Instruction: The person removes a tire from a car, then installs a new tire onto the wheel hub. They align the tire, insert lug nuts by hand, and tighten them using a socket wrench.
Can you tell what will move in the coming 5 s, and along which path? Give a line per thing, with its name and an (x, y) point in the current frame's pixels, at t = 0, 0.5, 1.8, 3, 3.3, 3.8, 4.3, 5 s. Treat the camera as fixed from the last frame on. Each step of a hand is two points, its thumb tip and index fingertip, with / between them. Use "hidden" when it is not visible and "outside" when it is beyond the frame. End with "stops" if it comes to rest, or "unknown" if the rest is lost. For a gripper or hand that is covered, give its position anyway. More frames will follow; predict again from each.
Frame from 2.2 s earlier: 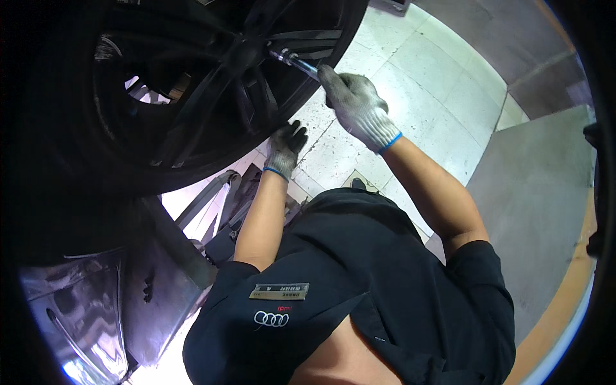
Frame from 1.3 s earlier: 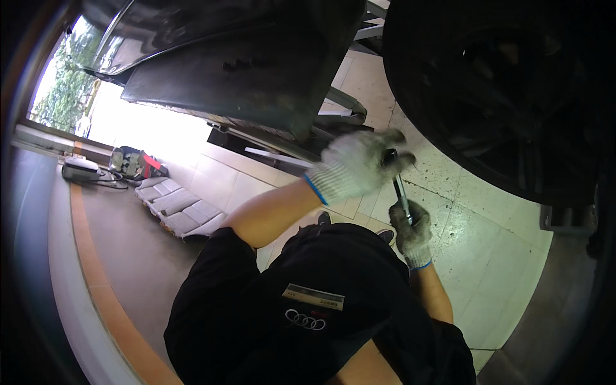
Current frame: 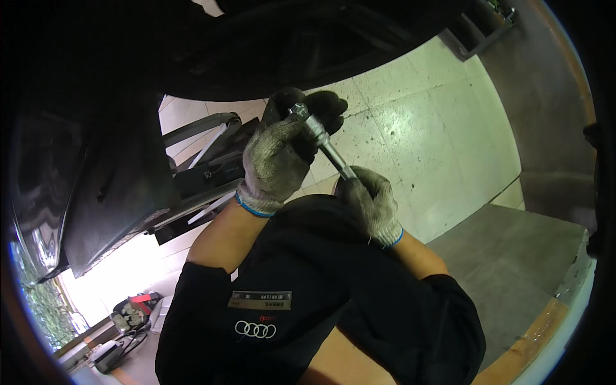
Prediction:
chrome socket wrench with extension bar: (332, 154) (347, 123) (334, 80) (326, 58) stops
metal lug bolt: (297, 110) (327, 76) (311, 49) hidden hidden hidden hidden hidden
left hand: (291, 116)/(307, 94) (310, 74)/(330, 63) (317, 67)/(333, 71) (325, 48)/(330, 46) (325, 52)/(345, 56) (325, 51)/(346, 66) (333, 52)/(347, 69) (325, 55)/(340, 70)
right hand: (344, 181)/(340, 179) (362, 144)/(355, 181) (330, 94)/(337, 112) (329, 86)/(344, 64) (339, 78)/(340, 92) (332, 89)/(341, 78) (328, 85)/(340, 68) (325, 90)/(340, 71)

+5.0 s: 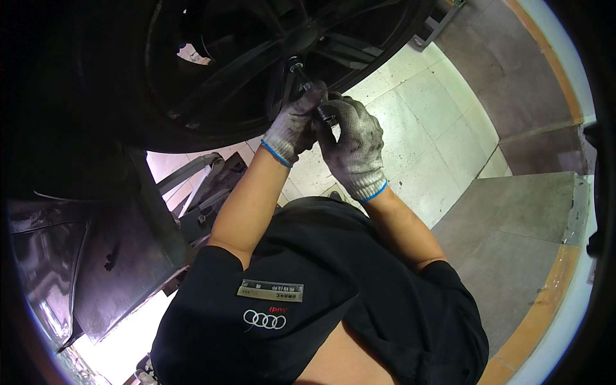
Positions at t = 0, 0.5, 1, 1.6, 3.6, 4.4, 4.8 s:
chrome socket wrench with extension bar: (312, 91) (311, 89) (312, 87) (312, 85) (308, 73) (338, 119) (319, 185)
left hand: (313, 85)/(327, 96) (306, 92)/(326, 84) (303, 82)/(325, 85) (301, 75)/(319, 83) (311, 117)/(315, 93) (112, 236)/(105, 242) (108, 246)/(105, 257)
right hand: (320, 120)/(332, 100) (334, 94)/(322, 100) (322, 107)/(333, 101) (322, 107)/(330, 102) (318, 82)/(306, 91) (355, 133)/(352, 163) (336, 190)/(344, 203)

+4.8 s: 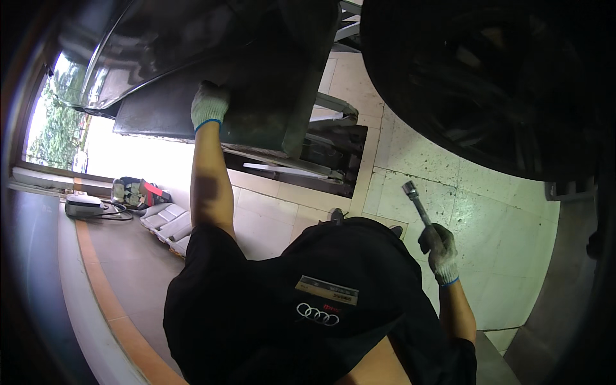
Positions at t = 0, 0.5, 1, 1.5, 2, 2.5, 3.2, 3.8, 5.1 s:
chrome socket wrench with extension bar: (422, 211) (420, 204) (462, 184) (474, 179) (482, 173) (480, 146) (488, 136) stops
metal lug bolt: hidden (319, 106) (464, 139) (487, 139) (498, 138) (480, 106) hidden hidden hidden
left hand: (224, 83)/(211, 87) (311, 107)/(327, 112) (455, 137)/(472, 137) (483, 131)/(489, 139) (492, 123)/(504, 127) (475, 124)/(483, 134) (486, 121)/(498, 136) (487, 120)/(505, 136) (491, 122)/(502, 138)
right hand: (429, 225)/(422, 240) (428, 231)/(421, 230) (454, 213)/(440, 213) (458, 200)/(464, 204) (471, 196)/(451, 205) (473, 161)/(465, 164) (500, 148)/(479, 152) (493, 160)/(495, 161) (499, 160)/(478, 171)

